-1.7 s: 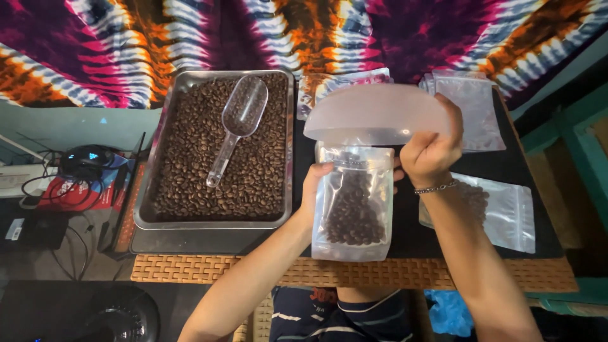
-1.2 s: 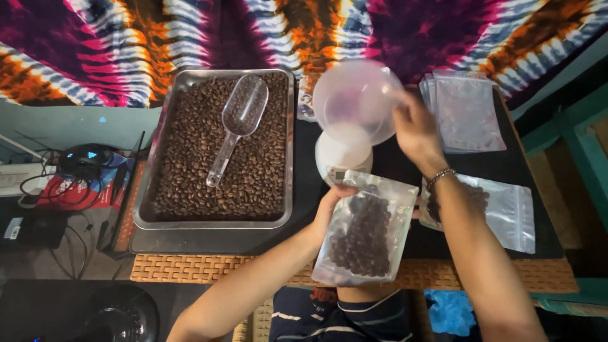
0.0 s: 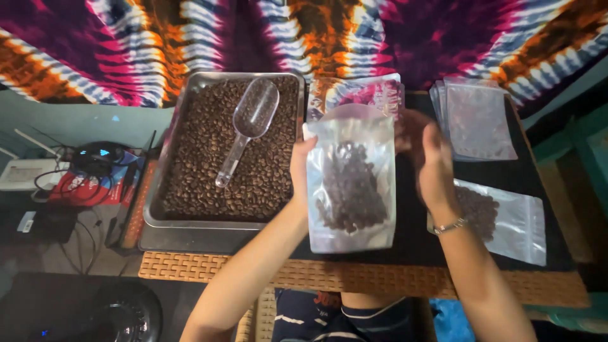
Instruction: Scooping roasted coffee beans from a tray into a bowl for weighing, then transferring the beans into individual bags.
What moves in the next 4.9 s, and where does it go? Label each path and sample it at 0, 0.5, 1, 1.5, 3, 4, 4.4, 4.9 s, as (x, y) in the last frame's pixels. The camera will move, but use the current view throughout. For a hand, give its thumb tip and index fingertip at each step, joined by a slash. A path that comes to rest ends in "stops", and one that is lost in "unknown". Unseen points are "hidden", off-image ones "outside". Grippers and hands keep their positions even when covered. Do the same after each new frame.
clear zip pouch of coffee beans: (351, 185) (386, 133) (370, 148) (368, 170) (361, 194) (353, 191) (375, 172) (502, 95)
left hand: (320, 143)/(344, 140) (377, 165)/(364, 130) (363, 171)/(356, 164) (352, 170)/(346, 172) (352, 160)/(341, 178) (365, 180)/(355, 173) (382, 199)/(367, 175) (369, 171)/(373, 175)
right hand: (427, 124)/(405, 111) (396, 126)/(394, 115) (364, 158)/(373, 140) (379, 155)/(379, 146) (356, 155)/(368, 166) (395, 148)/(398, 148) (392, 196)/(404, 173) (508, 113)/(514, 99)

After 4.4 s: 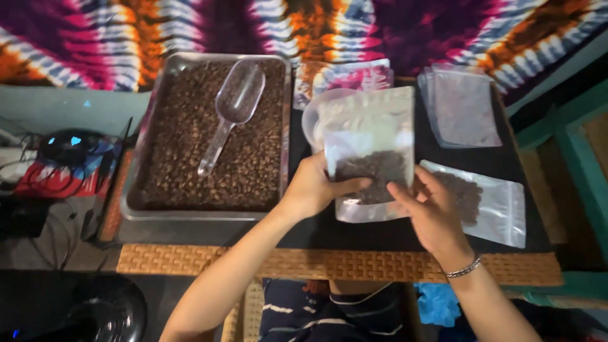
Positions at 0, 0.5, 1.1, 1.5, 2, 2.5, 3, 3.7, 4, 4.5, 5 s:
clear zip pouch of coffee beans: (371, 155) (495, 77) (478, 97) (491, 86) (491, 86) (491, 86) hidden hidden hidden hidden hidden
clear zip pouch of coffee beans: (475, 203) (475, 203) (475, 203) (475, 203) (470, 194) (477, 138) (458, 104) (458, 101) (456, 103) (460, 103) (461, 105)
left hand: (372, 185)/(356, 161) (359, 157)/(363, 161) (364, 165)/(369, 166) (381, 194)/(381, 184) (433, 176)/(408, 150) (442, 149)/(437, 143) (445, 114)/(430, 95) (450, 113)/(426, 101) (450, 114)/(430, 103) (401, 177)/(418, 164) (225, 140)/(213, 137)
right hand: (381, 182)/(394, 159) (494, 99)/(501, 85) (430, 114)/(452, 94) (457, 127)/(480, 96) (492, 191)/(516, 159) (538, 119)/(577, 102) (479, 104)/(491, 94) (480, 107)/(486, 100) (481, 108)/(486, 101) (484, 110)/(493, 98) (416, 124)/(406, 116)

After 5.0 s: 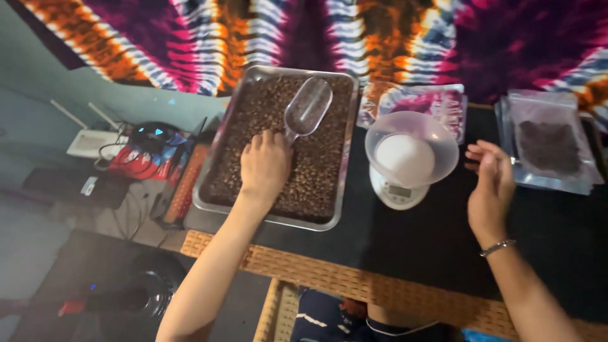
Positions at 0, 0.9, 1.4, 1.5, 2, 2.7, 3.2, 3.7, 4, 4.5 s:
clear plastic scoop: (304, 114) (264, 145) (290, 116) (292, 116) (292, 123) (342, 128) (375, 131) (380, 135) (383, 133) (388, 122)
left hand: (288, 148)/(278, 144) (245, 159)/(241, 170) (270, 139)/(268, 128) (274, 138)/(268, 127) (274, 157)/(263, 140) (310, 163)/(305, 142) (339, 151)/(344, 135) (337, 147)/(357, 135) (345, 146)/(367, 133) (353, 139)/(375, 128)
right hand: (491, 156)/(480, 146) (496, 157)/(485, 149) (496, 156)/(487, 148) (496, 156)/(487, 149) (497, 156)/(487, 147) (484, 157)/(477, 150) (487, 157)/(483, 149) (486, 158)/(483, 149) (485, 160)/(482, 149) (438, 167)/(428, 153)

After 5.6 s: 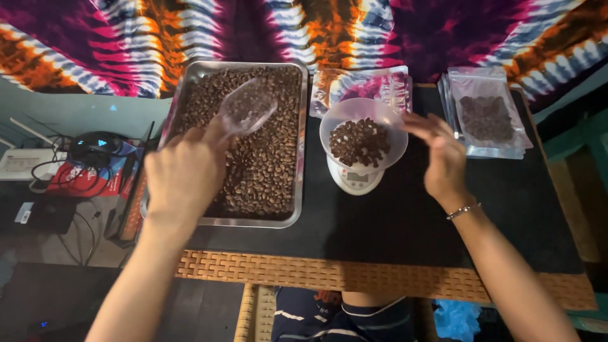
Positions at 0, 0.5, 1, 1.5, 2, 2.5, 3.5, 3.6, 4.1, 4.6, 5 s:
clear plastic scoop: (244, 111) (222, 148) (255, 122) (251, 127) (245, 149) (250, 149) (289, 133) (306, 130) (332, 131) (341, 121) (349, 138)
left hand: (225, 146)/(222, 125) (202, 158)/(193, 166) (238, 135)/(237, 131) (240, 153)/(228, 142) (230, 188)/(221, 168) (235, 191)/(225, 172) (260, 178)/(258, 152) (275, 174)/(275, 151) (298, 154)/(312, 139) (295, 137)/(319, 124) (308, 156)/(330, 144)
right hand: (446, 140)/(399, 127) (468, 139)/(453, 135) (444, 122)/(439, 116) (435, 128)/(434, 121) (431, 133)/(428, 124) (430, 133)/(428, 125) (431, 134)/(429, 125) (433, 136)/(430, 125) stops

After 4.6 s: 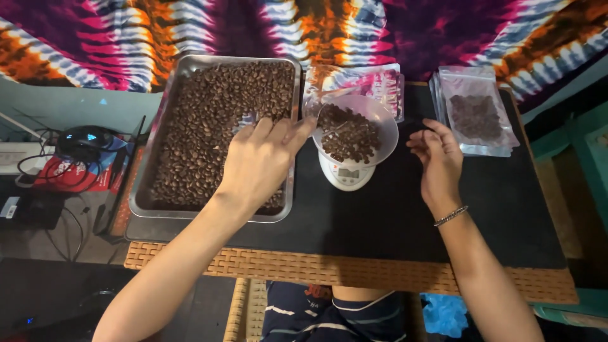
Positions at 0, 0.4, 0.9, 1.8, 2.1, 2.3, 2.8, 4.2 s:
clear plastic scoop: (333, 117) (341, 134) (335, 131) (275, 77) (259, 78) (255, 77) (238, 105) (240, 119)
left hand: (286, 132)/(310, 119) (298, 150)/(321, 139) (303, 141)/(321, 129) (264, 119)/(262, 99) (251, 121)/(244, 99) (246, 121)/(238, 99) (232, 139)/(220, 120) (362, 147)/(358, 125)
right hand: (427, 134)/(425, 121) (426, 134)/(424, 121) (427, 133)/(422, 122) (344, 138)/(338, 129) (339, 131)/(337, 137) (342, 134)/(342, 138) (460, 115)/(404, 112) (454, 123)/(423, 123)

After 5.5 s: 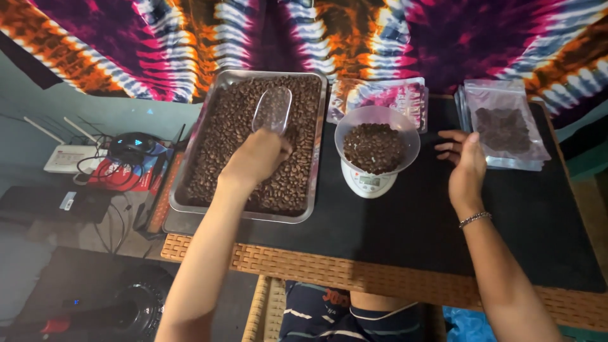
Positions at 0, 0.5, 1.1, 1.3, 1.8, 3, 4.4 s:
left hand: (286, 158)/(289, 152) (292, 147)/(296, 144) (391, 164)/(395, 151) (391, 162)/(391, 139) (385, 132)/(388, 126) (375, 156)/(375, 138) (286, 150)/(283, 153)

